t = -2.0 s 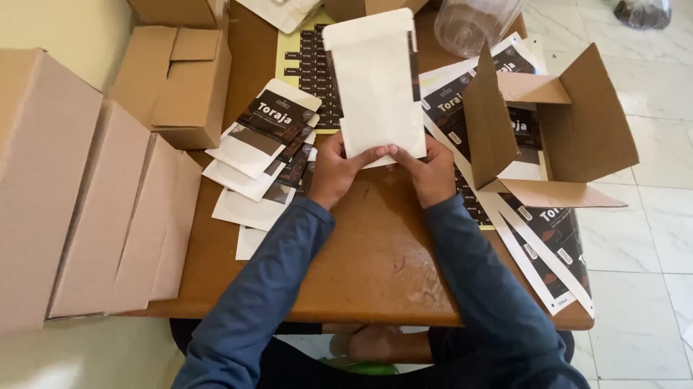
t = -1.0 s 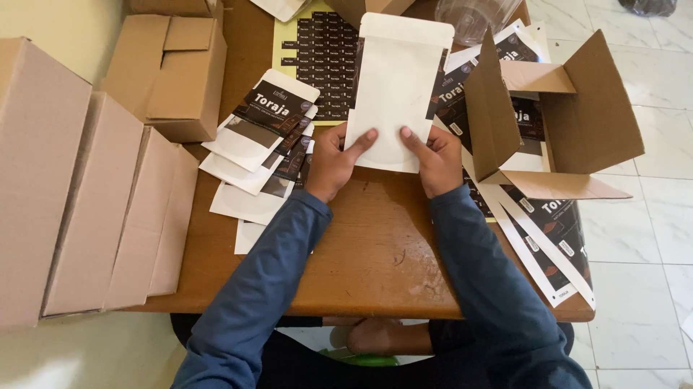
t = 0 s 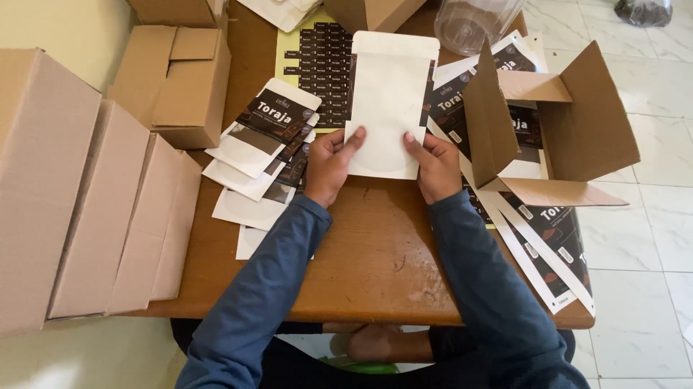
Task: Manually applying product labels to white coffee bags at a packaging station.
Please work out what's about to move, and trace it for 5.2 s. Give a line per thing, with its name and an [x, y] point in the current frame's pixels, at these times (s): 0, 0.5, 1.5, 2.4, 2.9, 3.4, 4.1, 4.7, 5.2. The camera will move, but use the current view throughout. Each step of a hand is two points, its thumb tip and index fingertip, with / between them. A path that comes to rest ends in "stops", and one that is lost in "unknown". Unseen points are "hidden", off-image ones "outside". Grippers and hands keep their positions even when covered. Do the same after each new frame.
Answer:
white coffee bag with dark Toraja label: [390, 105] [396, 114] [380, 131] [383, 138] [386, 138] [385, 152] [383, 166] [384, 166] [385, 178]
left hand: [361, 134]/[362, 137] [351, 123]/[357, 126] [382, 138]/[370, 139] [384, 143]/[373, 147] [362, 127]/[371, 142] [376, 136]/[370, 152] [387, 149]/[377, 148] [356, 133]/[360, 145] [379, 142]/[376, 145]
right hand: [399, 132]/[398, 132] [414, 133]/[396, 132] [392, 136]/[390, 137] [385, 144]/[397, 141] [415, 130]/[415, 128] [395, 138]/[399, 134] [387, 145]/[396, 129] [411, 132]/[408, 129] [392, 135]/[397, 136]

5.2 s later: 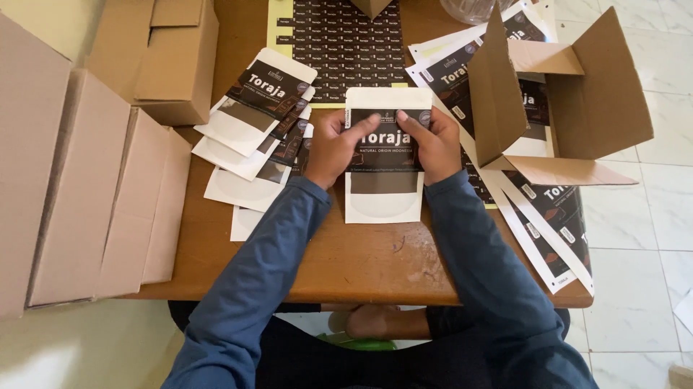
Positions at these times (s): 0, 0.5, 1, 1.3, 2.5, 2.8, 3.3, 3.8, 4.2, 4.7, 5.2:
left hand: [380, 117]/[377, 120] [368, 120]/[365, 125] [386, 119]/[381, 117] [376, 112]/[377, 133] [380, 114]/[374, 110] [379, 111]/[379, 111] [360, 100]/[367, 105] [357, 95]/[366, 101] [361, 101]/[358, 105] stops
right hand: [394, 110]/[399, 110] [417, 108]/[411, 118] [391, 115]/[396, 121] [402, 114]/[402, 124] [397, 112]/[399, 117] [406, 108]/[407, 108] [420, 105]/[420, 113] [419, 104]/[419, 110] [423, 104]/[423, 112] stops

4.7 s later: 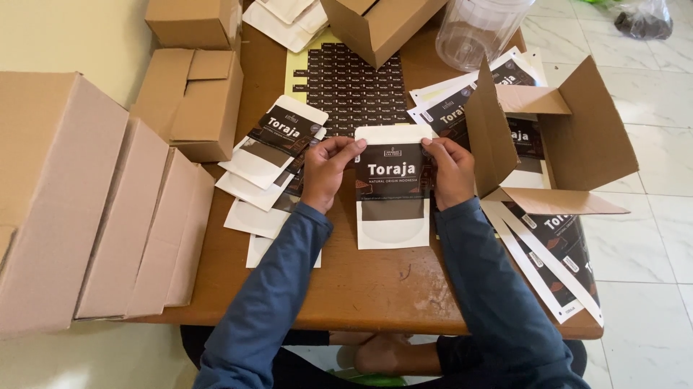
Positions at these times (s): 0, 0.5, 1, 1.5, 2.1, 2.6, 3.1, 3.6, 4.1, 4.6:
left hand: [367, 139]/[361, 142] [369, 141]/[364, 143] [371, 141]/[367, 147] [382, 146]/[378, 151] [379, 146]/[377, 151] [373, 145]/[368, 157] [375, 144]/[367, 154] [374, 144]/[362, 154] [365, 135]/[355, 151] [361, 132]/[360, 145]
right hand: [423, 141]/[423, 149] [426, 142]/[425, 147] [420, 143]/[420, 150] [411, 144]/[414, 152] [408, 145]/[407, 146] [410, 143]/[410, 148] [407, 143]/[409, 151] [406, 143]/[408, 149] [379, 166]/[384, 169] [381, 166]/[385, 165]

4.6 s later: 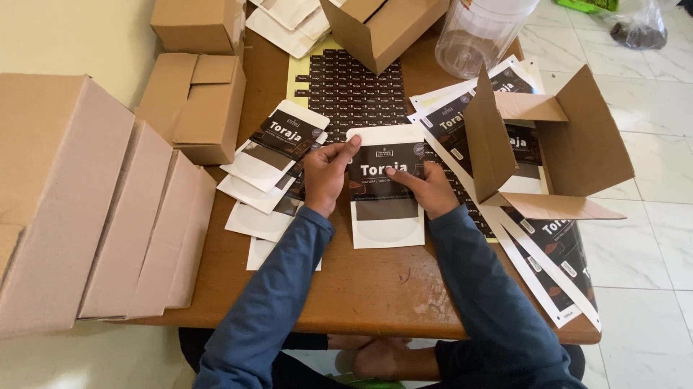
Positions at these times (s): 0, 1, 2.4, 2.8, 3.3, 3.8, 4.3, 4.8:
white coffee bag with dark Toraja label: [387, 187] [393, 166] [386, 132] [384, 128] [378, 126] [384, 121] [383, 121] [388, 117]
left hand: [363, 137]/[361, 149] [399, 171]/[382, 178] [397, 176]/[387, 164] [395, 172]/[385, 157] [391, 167]/[380, 157] [391, 167]/[383, 172] [386, 164]/[379, 170] [389, 165]/[381, 178]
right hand: [382, 170]/[385, 170] [393, 155]/[394, 162] [390, 157]/[391, 167] [390, 160]/[393, 169] [385, 166]/[388, 174] [389, 165]/[392, 173] stops

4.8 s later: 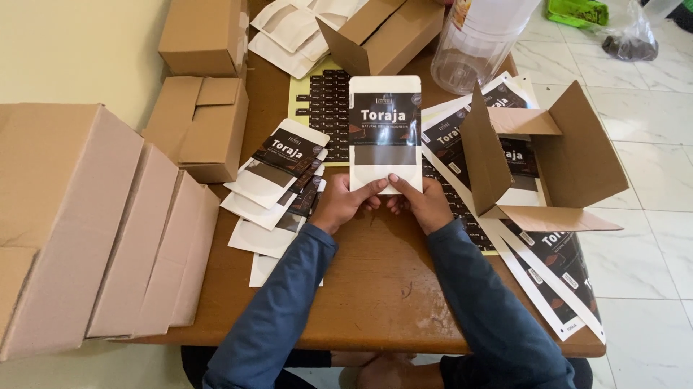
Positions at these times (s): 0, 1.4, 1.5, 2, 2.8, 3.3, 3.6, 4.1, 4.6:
white coffee bag with dark Toraja label: [386, 135] [389, 138] [392, 136] [401, 133] [393, 139] [378, 147] [375, 148] [386, 152] [385, 163]
left hand: [388, 181]/[381, 194] [358, 159]/[366, 187] [361, 162]/[366, 184] [364, 164]/[362, 161] [364, 165]/[359, 167] [391, 184]/[379, 173] [384, 179]/[375, 171] [371, 175]/[372, 183] [376, 168]/[376, 181]
right hand: [389, 176]/[390, 190] [408, 162]/[398, 177] [412, 160]/[401, 176] [420, 156]/[407, 170] [410, 162]/[403, 174] [399, 171]/[398, 175] [400, 169]/[396, 173] [394, 173]/[396, 173] [392, 172]/[396, 168]

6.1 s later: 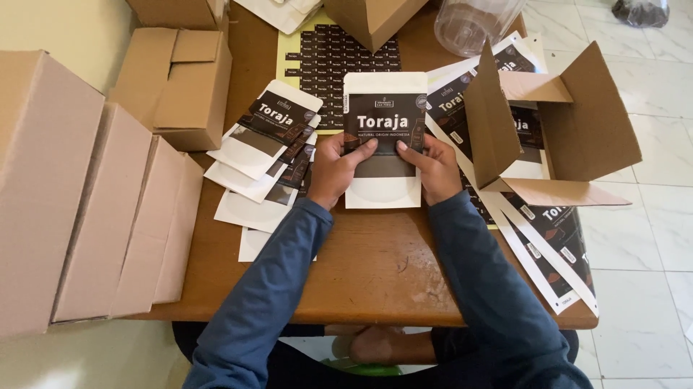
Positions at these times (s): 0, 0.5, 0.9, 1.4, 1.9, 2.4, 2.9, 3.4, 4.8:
white coffee bag with dark Toraja label: [384, 140] [387, 139] [384, 149] [384, 151] [385, 168] [381, 168] [389, 181] [385, 186] [383, 185]
left hand: [380, 141]/[374, 145] [361, 128]/[371, 135] [383, 148]/[373, 150] [364, 126]/[372, 143] [385, 148]/[375, 145] [355, 124]/[360, 149] [381, 140]/[376, 139] [384, 144]/[377, 149] [368, 136]/[367, 157]
right hand: [391, 143]/[394, 135] [411, 138]/[406, 132] [385, 148]/[392, 136] [405, 143]/[403, 132] [383, 151]/[392, 140] [400, 138]/[396, 136] [390, 139]/[401, 143] [389, 139]/[396, 149] [401, 132]/[398, 130]

